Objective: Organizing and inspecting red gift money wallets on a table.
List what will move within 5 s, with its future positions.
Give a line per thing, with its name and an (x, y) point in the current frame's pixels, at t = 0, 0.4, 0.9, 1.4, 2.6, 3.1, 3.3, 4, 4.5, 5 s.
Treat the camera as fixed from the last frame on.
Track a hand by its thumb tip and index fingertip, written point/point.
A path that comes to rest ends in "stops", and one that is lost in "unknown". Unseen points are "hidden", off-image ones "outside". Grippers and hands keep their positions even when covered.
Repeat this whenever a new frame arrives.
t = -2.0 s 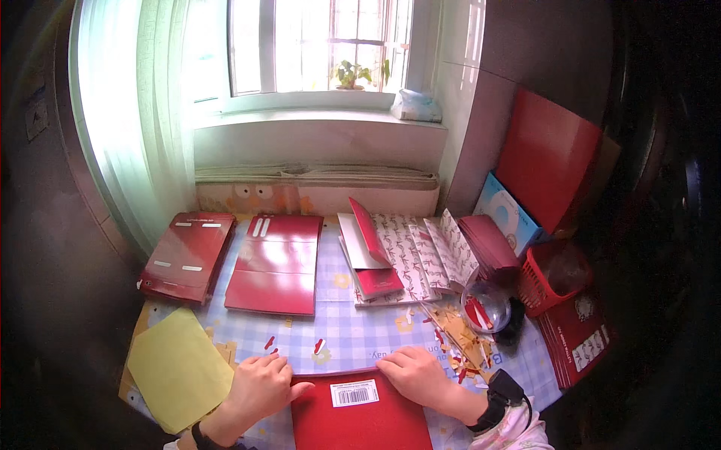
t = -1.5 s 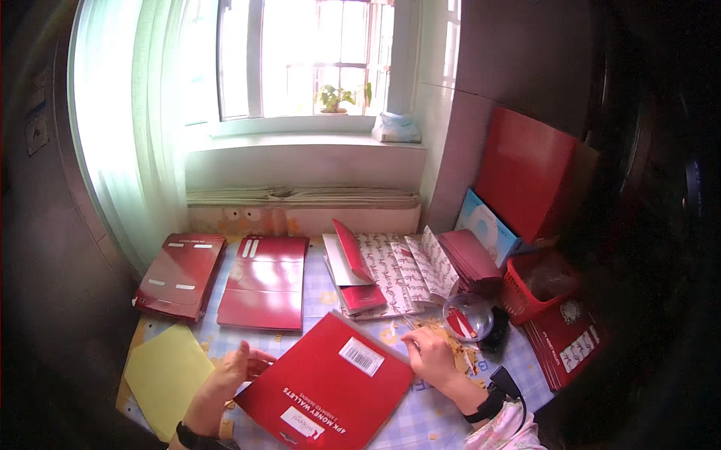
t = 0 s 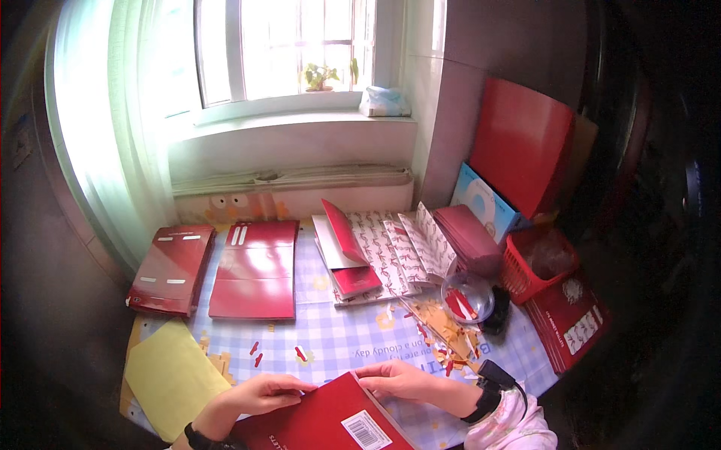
red money wallet package with barcode: (321, 430) (339, 412) (339, 375) (336, 374) (325, 375) (327, 372) (327, 372) (314, 354) stops
left hand: (298, 401)/(313, 389) (271, 366)/(272, 354) (258, 351)/(262, 340) (263, 362)/(276, 352) (253, 351)/(265, 342) (256, 359)/(265, 340) (259, 362)/(265, 342) (245, 345)/(252, 329) stops
right hand: (356, 380)/(343, 377) (377, 354)/(368, 348) (408, 317)/(400, 309) (413, 316)/(402, 307) (406, 327)/(398, 309) (394, 340)/(404, 302) (395, 341)/(404, 302) (396, 345)/(381, 320) (396, 347)/(380, 326) (391, 342)/(380, 325)

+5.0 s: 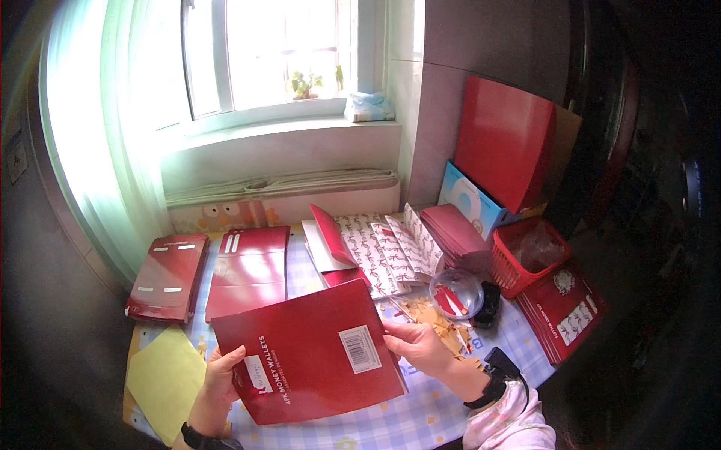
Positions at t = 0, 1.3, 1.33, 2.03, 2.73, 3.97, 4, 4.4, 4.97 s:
red money wallet package with barcode: (309, 355) (297, 346) (297, 346) (298, 347) (316, 365) (311, 355) (311, 355) (350, 409) (340, 426)
left hand: (241, 347)/(248, 334) (235, 339)/(238, 326) (235, 339)/(238, 326) (235, 339)/(239, 326) (250, 354)/(255, 339) (245, 347)/(252, 334) (245, 348)/(252, 335) (226, 393)/(240, 406) (331, 421)/(342, 386)
right hand: (382, 340)/(372, 324) (383, 355)/(376, 343) (382, 355)/(376, 343) (377, 358)/(375, 348) (385, 335)/(386, 307) (377, 339)/(375, 320) (378, 338)/(374, 319) (380, 356)/(364, 346) (354, 382)/(341, 374)

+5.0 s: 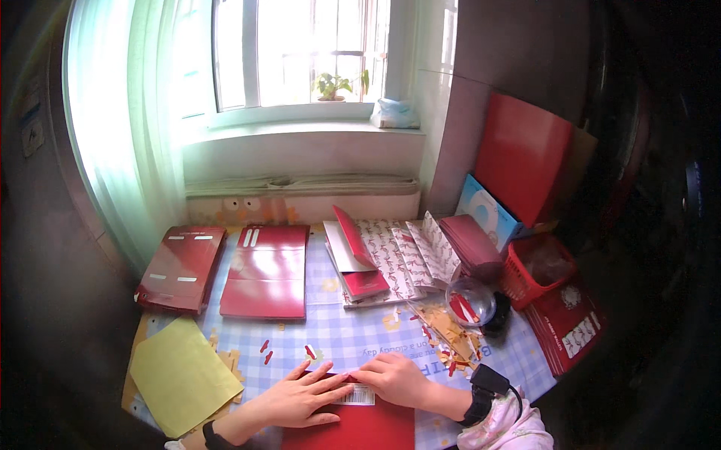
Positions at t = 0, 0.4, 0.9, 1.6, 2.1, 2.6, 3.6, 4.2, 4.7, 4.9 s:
yellow sticker backing sheet: (182, 375) (182, 375) (182, 375) (182, 375) (182, 375) (175, 371) (258, 383) (263, 386) stops
left hand: (339, 420)/(353, 386) (329, 398)/(335, 374) (302, 384)/(299, 375) (300, 375)/(301, 374) (267, 378)/(264, 363) (226, 407)/(213, 396) (311, 412)/(300, 402) (323, 412)/(305, 394) (317, 409)/(310, 403) (315, 409)/(310, 404)
right hand: (365, 382)/(353, 374) (362, 383)/(361, 375) (399, 382)/(397, 377) (397, 358)/(395, 355) (399, 355)/(397, 353) (391, 356)/(392, 350) (323, 385)/(314, 384) (324, 397)/(312, 387) (320, 402)/(311, 400) (320, 404)/(311, 404)

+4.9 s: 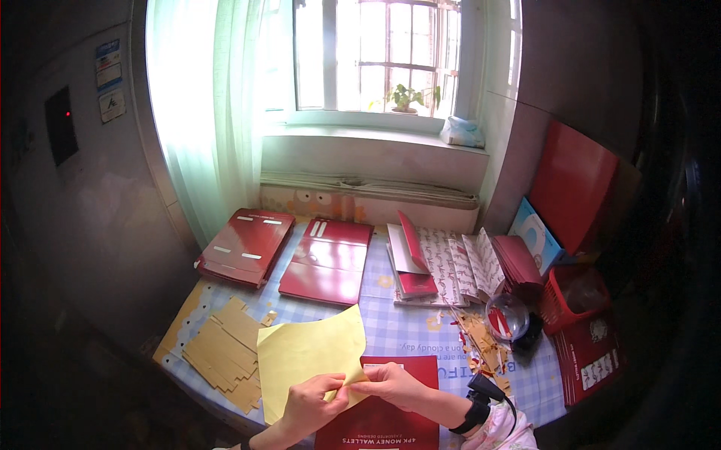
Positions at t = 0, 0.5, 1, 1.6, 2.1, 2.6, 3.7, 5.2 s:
yellow sticker backing sheet: (310, 359) (310, 360) (309, 360) (308, 360) (307, 359) (307, 360) (326, 339) (230, 339)
left hand: (346, 388)/(343, 384) (342, 388)/(341, 384) (342, 387)/(342, 382) (342, 388)/(343, 384) (343, 388)/(342, 383) (339, 388)/(339, 384) (243, 361)/(245, 360) (174, 346)/(181, 338)
right hand: (352, 385)/(343, 385) (351, 386)/(344, 386) (350, 388)/(343, 386) (350, 389)/(343, 387) (350, 391)/(342, 387) (351, 392)/(342, 388) (375, 351)/(362, 337) (309, 354)/(306, 345)

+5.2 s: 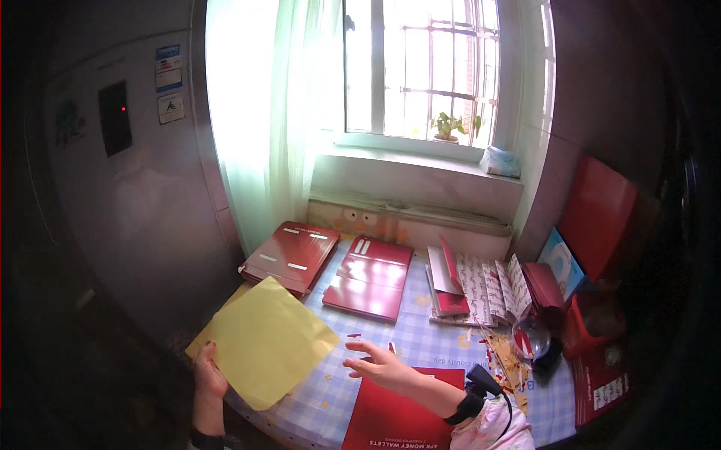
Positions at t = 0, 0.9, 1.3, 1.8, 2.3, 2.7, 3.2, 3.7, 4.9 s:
left hand: (210, 343)/(217, 336) (370, 357)/(371, 354) (394, 366)/(395, 361) (394, 381)/(399, 376) (394, 383)/(397, 377) (398, 381)/(400, 374) (400, 382)/(405, 375) (402, 382)/(406, 378) (401, 383)/(399, 382)
right hand: (347, 360)/(344, 353) (417, 380)/(418, 374) (414, 383)/(416, 379) (414, 385)/(419, 382) (416, 381)/(423, 377) (414, 384)/(416, 380) (419, 377)/(417, 373) (416, 380)/(418, 375) (409, 381)/(416, 374)

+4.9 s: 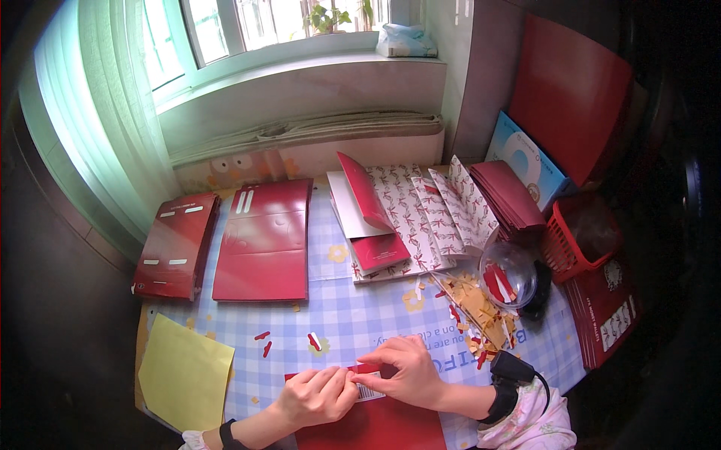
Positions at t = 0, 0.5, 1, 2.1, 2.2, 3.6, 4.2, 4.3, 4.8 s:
right hand: (354, 379)/(362, 364) (358, 373)/(368, 357) (365, 368)/(372, 370) (369, 370)/(369, 357) (369, 370)/(369, 357) (366, 373)/(372, 369) (361, 374)/(374, 371) (360, 375)/(375, 372) (365, 371)/(377, 362)

